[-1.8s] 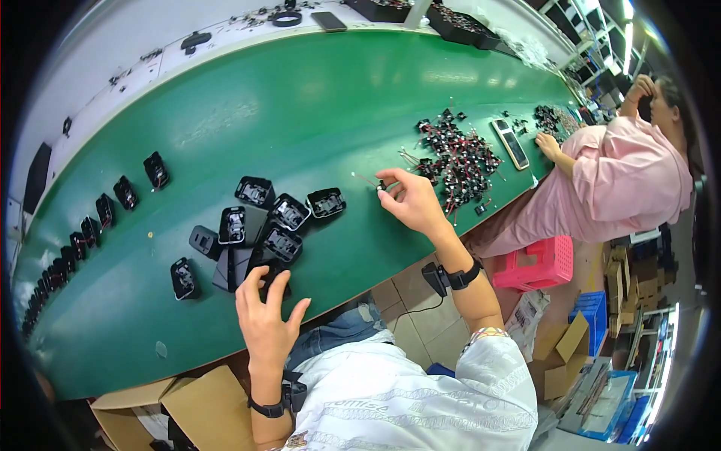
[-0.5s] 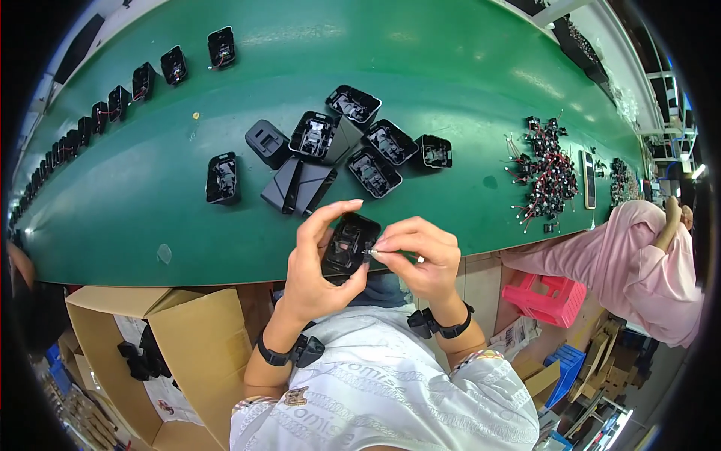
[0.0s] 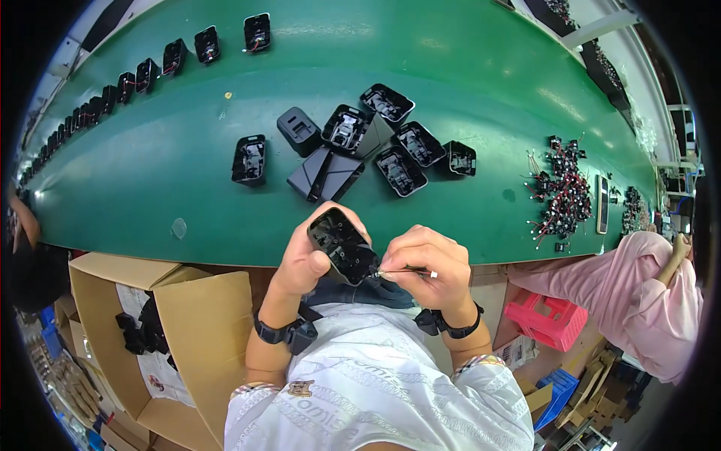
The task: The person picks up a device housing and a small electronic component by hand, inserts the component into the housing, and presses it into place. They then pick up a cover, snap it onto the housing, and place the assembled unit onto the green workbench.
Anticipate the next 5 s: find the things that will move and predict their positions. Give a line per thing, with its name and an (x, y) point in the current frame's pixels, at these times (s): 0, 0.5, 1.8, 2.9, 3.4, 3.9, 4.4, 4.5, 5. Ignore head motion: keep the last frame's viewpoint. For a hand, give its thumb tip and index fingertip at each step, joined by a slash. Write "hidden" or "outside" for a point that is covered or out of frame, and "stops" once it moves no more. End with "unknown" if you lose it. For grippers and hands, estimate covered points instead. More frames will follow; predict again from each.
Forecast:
black plastic housing: (342, 245) (342, 227) (349, 263) (360, 263) (352, 250) (333, 39) (296, 39) (296, 44) (278, 34)
small wired electronic component: (375, 273) (353, 246) (351, 259) (359, 254) (355, 242) hidden hidden hidden hidden
left hand: (331, 275)/(355, 224) (372, 252)/(330, 214) (323, 291)/(350, 217) (354, 288)/(363, 215) (324, 206)/(379, 223) (248, 173)/(212, 141) (285, 183)/(249, 134) (286, 183)/(249, 134) (281, 185)/(249, 141)
right hand: (380, 271)/(389, 264) (365, 247)/(371, 239) (366, 259)/(365, 252) (370, 263)/(372, 257) (389, 269)/(382, 198) (333, 55)/(350, 12) (290, 63)/(316, 18) (287, 71)/(313, 26) (266, 63)/(290, 18)

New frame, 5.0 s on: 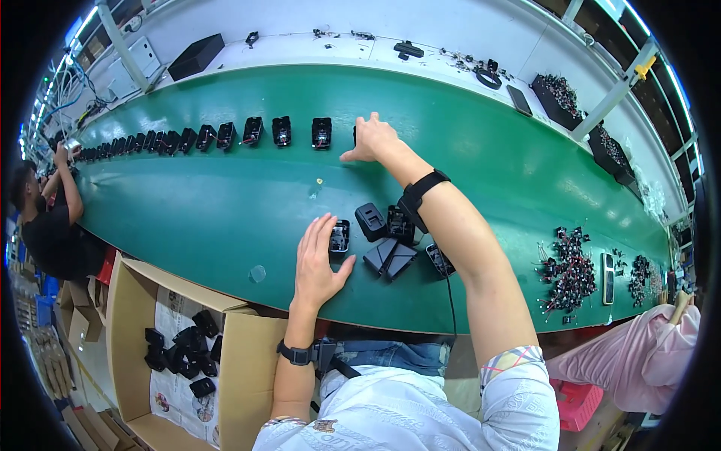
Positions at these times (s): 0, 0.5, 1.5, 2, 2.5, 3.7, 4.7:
black plastic housing: (338, 237) (315, 240) (367, 160) (367, 161) (376, 166) (399, 196) (391, 199)
small wired electronic component: hidden hidden hidden (517, 213) (500, 212) (429, 196) hidden
left hand: (350, 257)/(335, 218) (320, 250)/(300, 221) (351, 174)/(351, 129) (359, 180)/(362, 141) (365, 184)/(368, 146) (376, 217)/(402, 176) (373, 222)/(422, 186)
right hand: (346, 158)/(366, 123) (548, 226)/(553, 219) (496, 232)/(495, 217) (526, 225)/(526, 216) (504, 212)/(509, 205) (436, 205)/(437, 193) (408, 246)/(403, 219)

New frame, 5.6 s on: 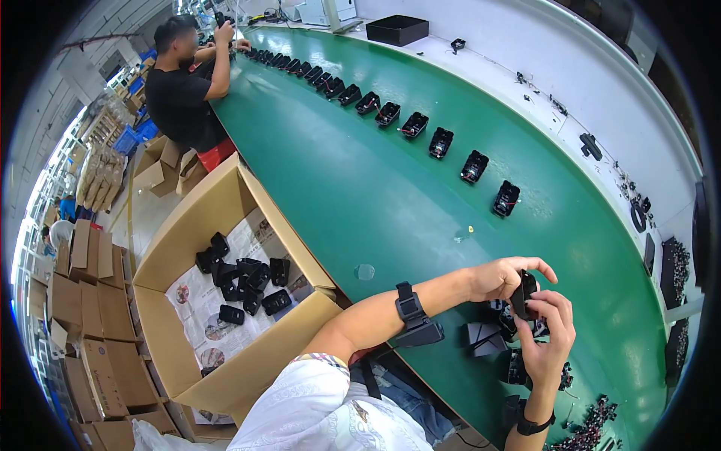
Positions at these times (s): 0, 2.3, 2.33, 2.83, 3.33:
black plastic housing: (524, 294) (540, 294) (540, 297) (522, 263) hidden
left hand: (504, 295)/(549, 281) (531, 287)/(560, 272) (537, 287)/(563, 271) (498, 269)/(539, 247) (491, 223)/(497, 198)
right hand: (522, 320)/(531, 307) (531, 307)/(542, 282) (532, 309)/(543, 282) (512, 295)/(512, 269) (527, 237)/(531, 225)

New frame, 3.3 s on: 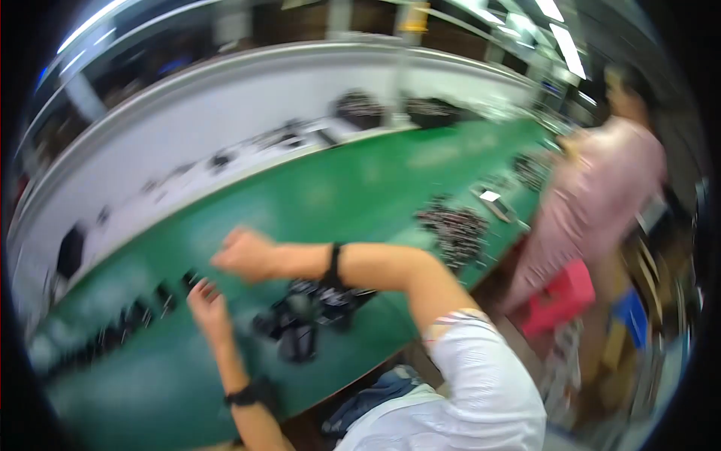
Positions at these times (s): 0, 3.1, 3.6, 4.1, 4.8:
black plastic housing: hidden (282, 309) (282, 309) (256, 292) (297, 305)
small wired electronic component: hidden (377, 270) (385, 268) (342, 261) (302, 272)
right hand: (240, 268)/(231, 262) (386, 268)/(382, 262) (393, 266)/(392, 263) (346, 257)/(344, 255) (307, 271)/(306, 271)

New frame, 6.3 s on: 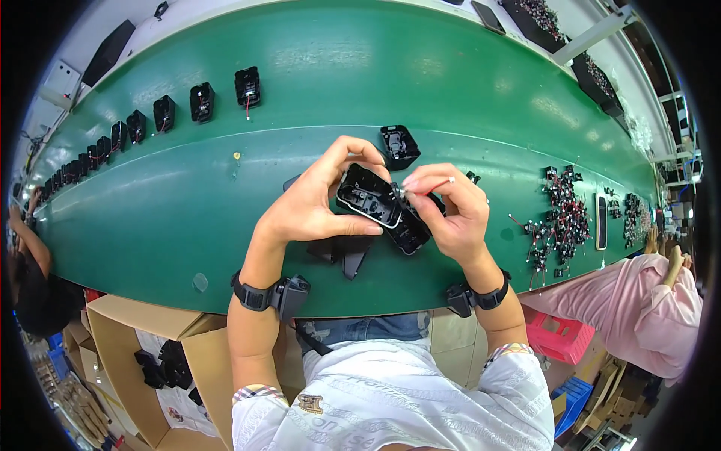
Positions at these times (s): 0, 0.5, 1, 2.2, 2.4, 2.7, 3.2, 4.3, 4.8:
black plastic housing: (370, 195) (376, 222) (383, 218) (378, 233) (378, 229) (370, 222) (373, 219) (358, 168) (288, 80)
small wired electronic component: (400, 191) (390, 236) (392, 234) (388, 241) (383, 244) (369, 233) hidden hidden hidden
left hand: (378, 233)/(381, 158) (369, 261)/(397, 191) (386, 234)/(412, 188) (364, 267)/(398, 181) (370, 264)/(399, 164) (363, 258)/(394, 163) (386, 235)/(403, 150) (341, 128)/(369, 128) (287, 143)/(274, 133)
right hand: (412, 194)/(414, 188) (398, 233)/(405, 231) (406, 242)/(404, 237) (398, 243)/(405, 235) (391, 245)/(402, 240) (391, 255)/(379, 222) (392, 250)/(398, 229) (395, 168)/(366, 143) (297, 104)/(298, 85)

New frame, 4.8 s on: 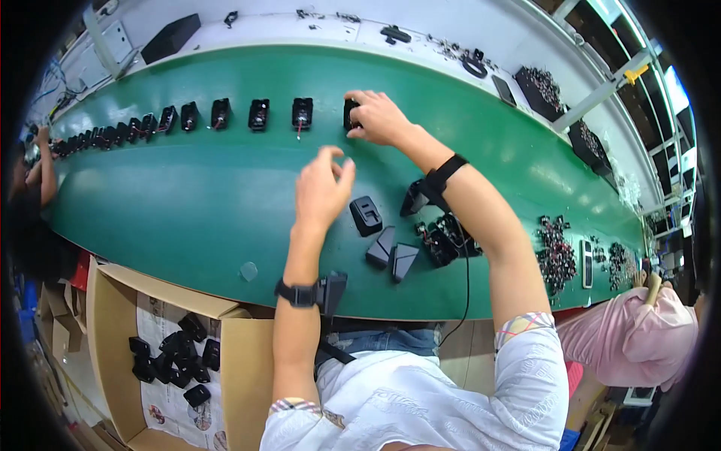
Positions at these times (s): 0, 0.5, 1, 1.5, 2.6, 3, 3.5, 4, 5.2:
black plastic housing: (365, 215) (369, 221) (358, 217) (353, 217) (442, 272) (459, 283) (452, 278) (444, 275) (460, 229)
small wired electronic component: hidden hidden (477, 224) (475, 218) (491, 256) (455, 288) (440, 287) (431, 287) hidden
left hand: (353, 165)/(339, 156) (373, 235)/(365, 206) (353, 233)/(350, 192) (359, 222)/(349, 192) (420, 229)/(437, 247) (444, 241)/(455, 257) (432, 244)/(439, 246) (418, 239)/(431, 244) (392, 224)/(382, 208)
right hand: (354, 138)/(357, 122) (427, 154)/(426, 126) (514, 245)/(513, 236) (484, 222)/(486, 213) (490, 264)/(503, 260) (462, 289)/(473, 289) (449, 290)/(463, 289) (443, 292)/(451, 288) (483, 247)/(460, 234)

